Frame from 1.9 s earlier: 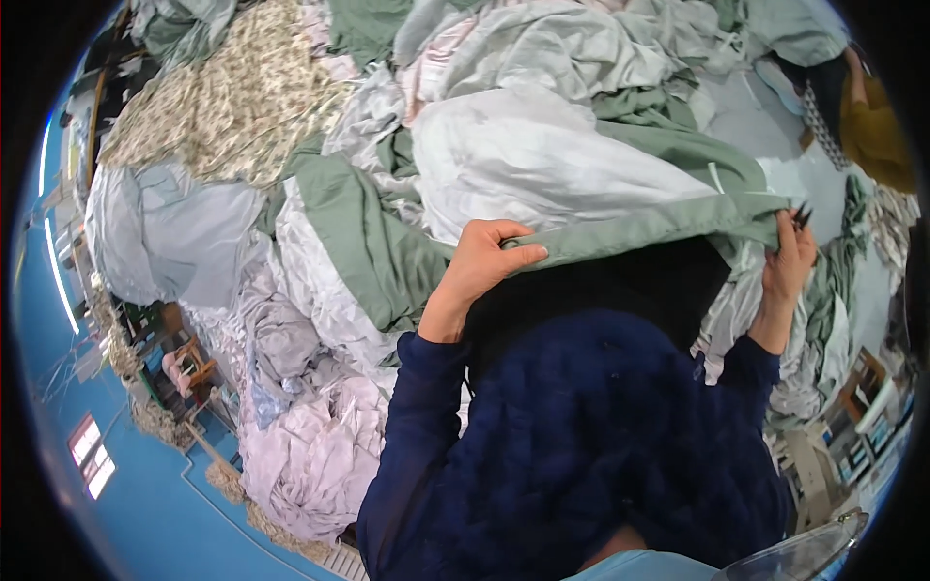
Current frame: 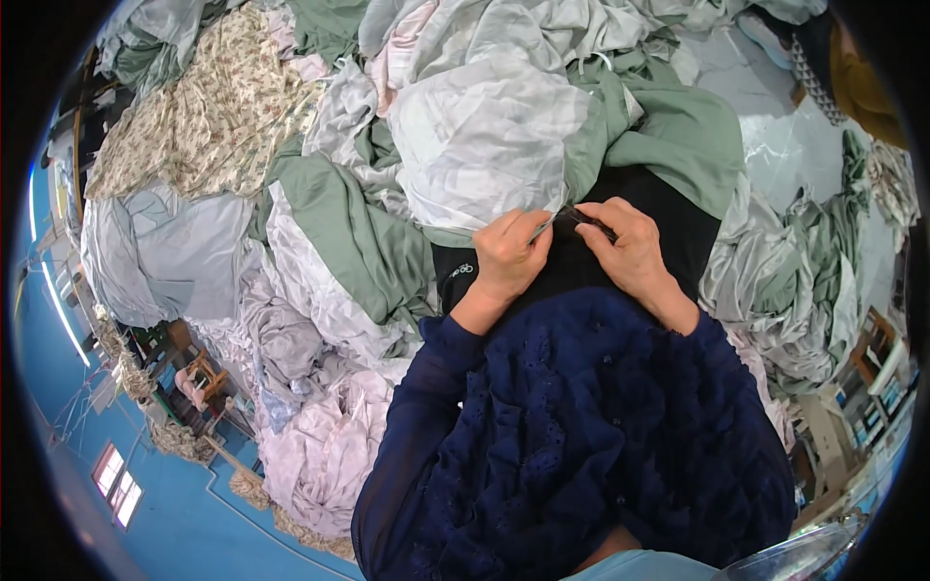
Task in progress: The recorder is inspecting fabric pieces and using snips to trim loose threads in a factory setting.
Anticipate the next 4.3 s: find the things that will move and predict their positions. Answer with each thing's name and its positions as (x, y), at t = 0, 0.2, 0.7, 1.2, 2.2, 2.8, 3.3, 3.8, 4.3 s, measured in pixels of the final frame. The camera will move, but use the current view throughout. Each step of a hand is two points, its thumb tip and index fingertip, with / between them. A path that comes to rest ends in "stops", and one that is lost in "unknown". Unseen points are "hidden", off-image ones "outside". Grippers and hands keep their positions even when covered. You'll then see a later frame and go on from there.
green and white printed duvet cover: (516, 145) (517, 146) (517, 146) (516, 145) (517, 145) (520, 138) (532, 152) (581, 148) (581, 150)
black thread snips: (581, 218) (579, 222) (578, 223) (585, 221) (578, 222) (562, 216) (658, 232) (854, 209) (822, 202)
left hand: (545, 222)/(544, 217) (544, 221)/(546, 217) (543, 225)/(548, 219) (546, 223)/(549, 219) (548, 223)/(545, 222) (538, 228)/(538, 222) (384, 222)/(375, 216) (356, 229)/(341, 220) (377, 242)/(365, 229)
right hand: (587, 227)/(584, 208) (581, 231)/(581, 212) (580, 233)/(580, 217) (587, 231)/(586, 212) (582, 231)/(578, 214) (567, 224)/(553, 207) (655, 226)/(649, 210) (841, 197)/(841, 185) (811, 193)/(812, 185)

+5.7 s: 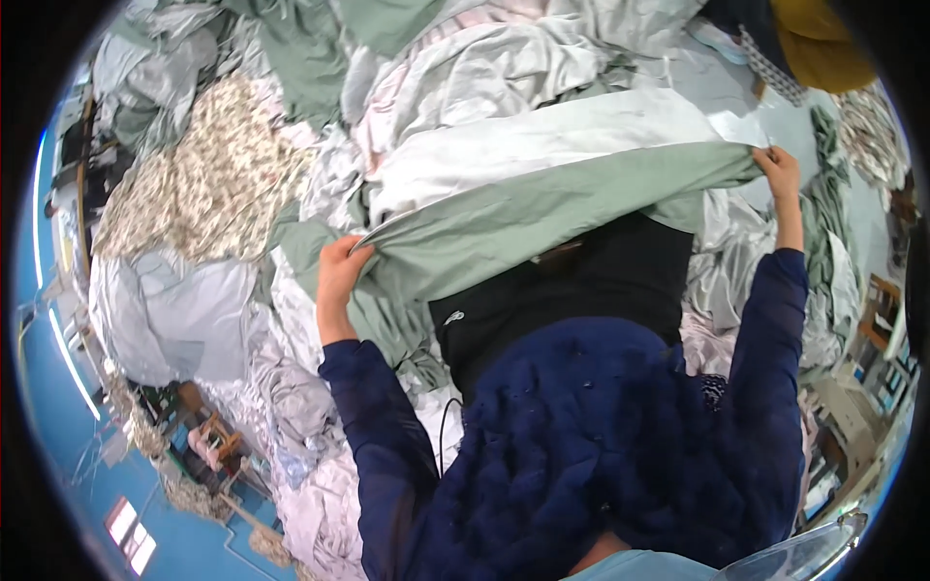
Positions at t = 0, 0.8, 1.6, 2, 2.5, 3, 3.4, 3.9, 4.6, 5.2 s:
green and white printed duvet cover: (552, 174) (512, 179) (486, 186) (501, 182) (526, 174) (538, 173) (577, 178) (567, 194) (561, 180) (555, 166)
black thread snips: (770, 148) hidden (629, 160) (701, 150) (753, 151) (825, 166) (839, 192) (818, 201) (830, 196) (817, 186)
left hand: (367, 249)/(368, 247) (380, 252)/(379, 244) (370, 319)/(357, 297) (377, 292)/(371, 286) (432, 273)/(425, 271) (420, 279)/(418, 275) (502, 326)/(488, 321) (477, 318)/(479, 311) (410, 275)/(408, 269) (414, 236)/(414, 241)
right hand: (753, 147)/(765, 162) (716, 136)/(712, 123) (624, 151)/(615, 143) (692, 141)/(688, 129) (733, 141)/(731, 144) (784, 155)/(794, 151) (805, 182)/(812, 179) (815, 202)/(813, 204) (823, 194)/(824, 195) (809, 184)/(807, 182)

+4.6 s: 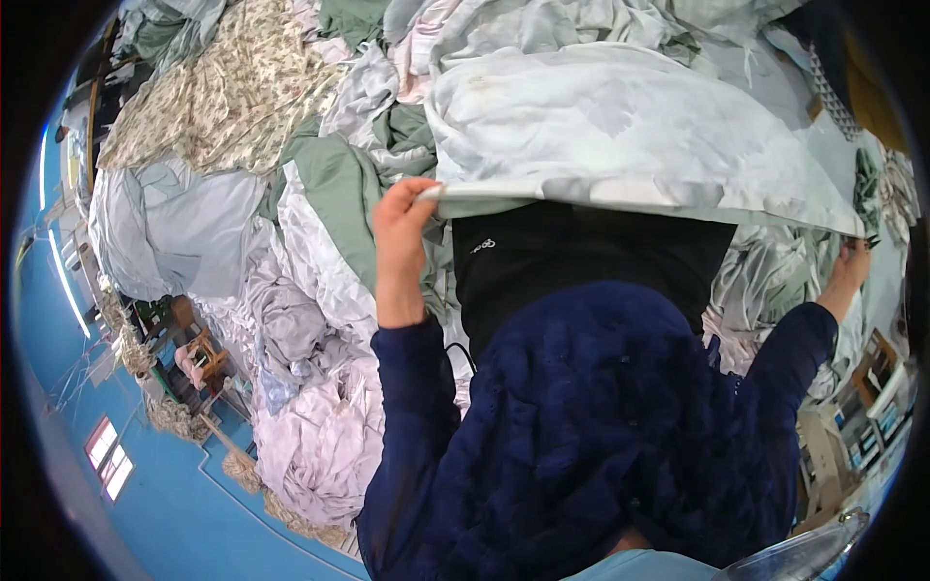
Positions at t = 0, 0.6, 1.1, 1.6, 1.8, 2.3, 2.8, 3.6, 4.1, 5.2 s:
green and white printed duvet cover: (618, 134) (612, 119) (608, 107) (602, 106) stops
black thread snips: (868, 243) (857, 228) (787, 197) (565, 157) (562, 157) (562, 160) (563, 161) (575, 161) (577, 170) (589, 185)
left hand: (441, 192)/(441, 186) (452, 155)/(451, 161) (528, 146)/(523, 132) (543, 167)/(539, 165) (545, 170)/(542, 167) (546, 171)/(544, 168) (546, 171)/(543, 168) (547, 170)/(542, 175) (548, 174)/(545, 174) (555, 177)/(554, 177)
right hand: (861, 238)/(862, 239) (851, 223)/(849, 220) (766, 160)/(771, 146) (574, 169)/(571, 145) (569, 168)/(568, 146) (570, 170)/(568, 147) (569, 171)/(567, 148) (574, 172)/(576, 152) (566, 177)/(568, 161) (583, 188)/(584, 168)

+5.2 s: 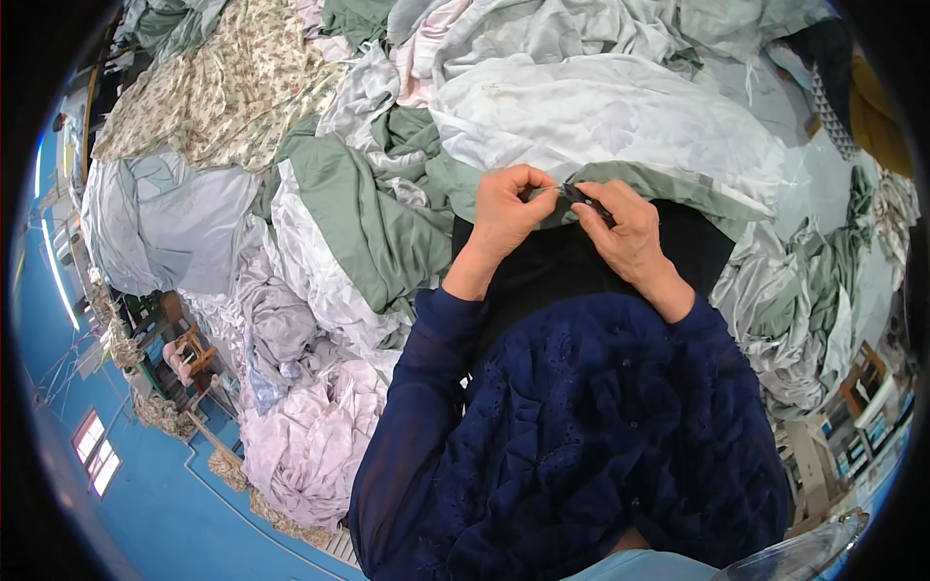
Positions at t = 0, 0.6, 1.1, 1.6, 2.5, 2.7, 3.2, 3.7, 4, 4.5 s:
green and white printed duvet cover: (602, 125) (602, 125) (604, 125) (603, 125) (603, 126) (602, 126) (600, 126) (587, 128) (575, 122) (561, 122)
black thread snips: (589, 203) (583, 201) (585, 200) (586, 202) (603, 200) (594, 198) (597, 183) (611, 160) (640, 148) (666, 147)
left hand: (554, 194)/(552, 193) (554, 196)/(548, 193) (556, 193)/(549, 194) (556, 196)/(551, 201) (547, 183)/(547, 174) (546, 182)/(545, 170) (542, 180)/(544, 169) (455, 199)/(455, 189) (434, 193)/(431, 183) (422, 187)/(421, 183)
right hand: (582, 206)/(585, 187) (581, 207)/(584, 190) (583, 207)/(586, 192) (586, 209)/(588, 193) (593, 201)/(597, 182) (586, 203)/(590, 184) (580, 193)/(587, 163) (597, 172)/(604, 180) (623, 155)/(628, 166) (648, 149)/(659, 163)

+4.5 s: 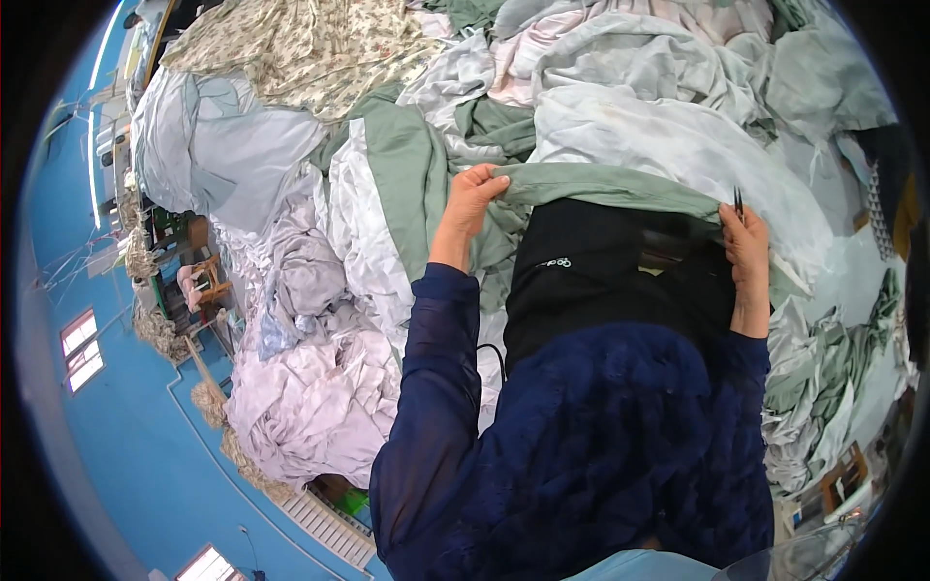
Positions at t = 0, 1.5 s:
green and white printed duvet cover: (654, 157) (748, 196)
black thread snips: (738, 206) (845, 309)
left hand: (507, 179)/(507, 175) (645, 115)/(656, 105)
right hand: (723, 203)/(728, 220) (818, 281)/(822, 279)

